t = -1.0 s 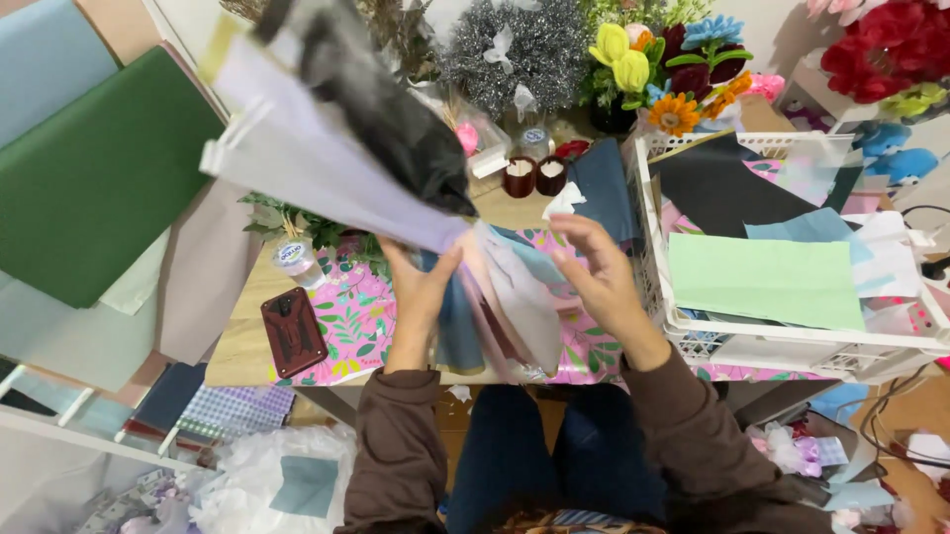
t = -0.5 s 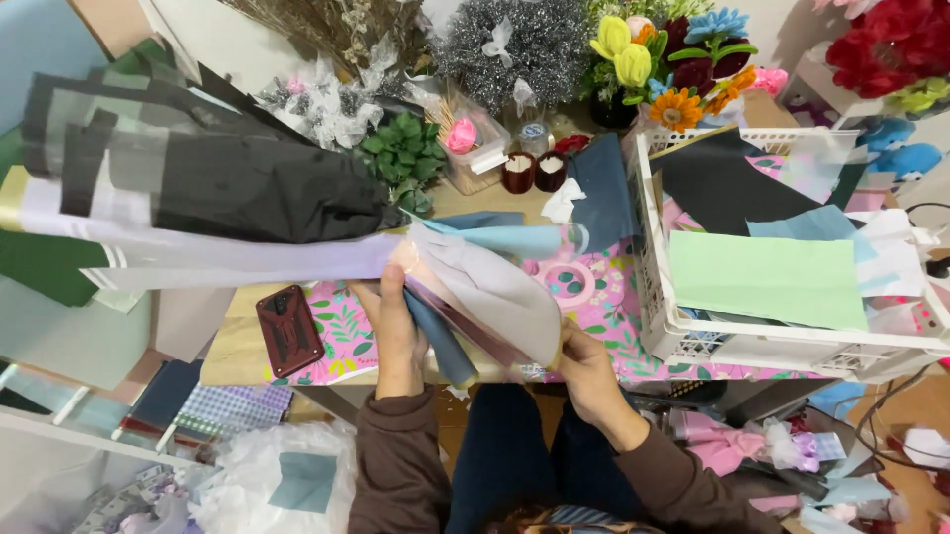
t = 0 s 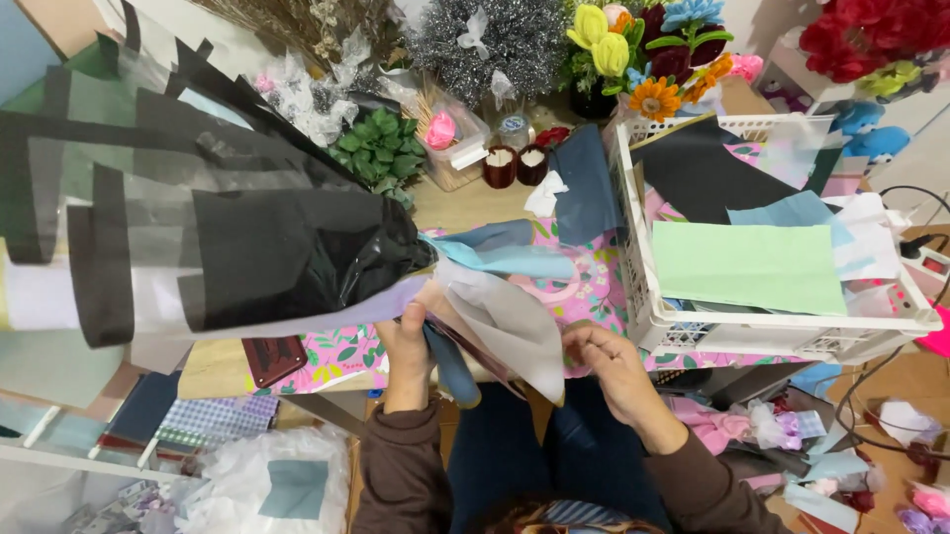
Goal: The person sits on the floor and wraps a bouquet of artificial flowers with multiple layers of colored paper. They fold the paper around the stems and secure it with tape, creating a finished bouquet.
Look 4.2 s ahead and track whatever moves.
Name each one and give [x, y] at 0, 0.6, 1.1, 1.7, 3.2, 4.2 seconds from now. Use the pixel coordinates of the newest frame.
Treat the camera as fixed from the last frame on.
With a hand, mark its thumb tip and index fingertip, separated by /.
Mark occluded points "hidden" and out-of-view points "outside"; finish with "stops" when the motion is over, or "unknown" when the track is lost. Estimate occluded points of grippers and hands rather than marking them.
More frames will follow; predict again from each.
paper-wrapped flower bouquet: [297, 252] [262, 313] [257, 325] [358, 245] [615, 313] [484, 333]
left hand: [423, 297]/[397, 273] [388, 352]/[379, 327] [380, 369]/[359, 346] [463, 350]/[402, 307] [526, 433]/[516, 387] [438, 414]/[437, 377]
right hand: [579, 339]/[561, 340] [547, 365]/[542, 329] [530, 378]/[531, 344] [587, 353]/[586, 317] [634, 414]/[650, 380] [556, 394]/[540, 366]

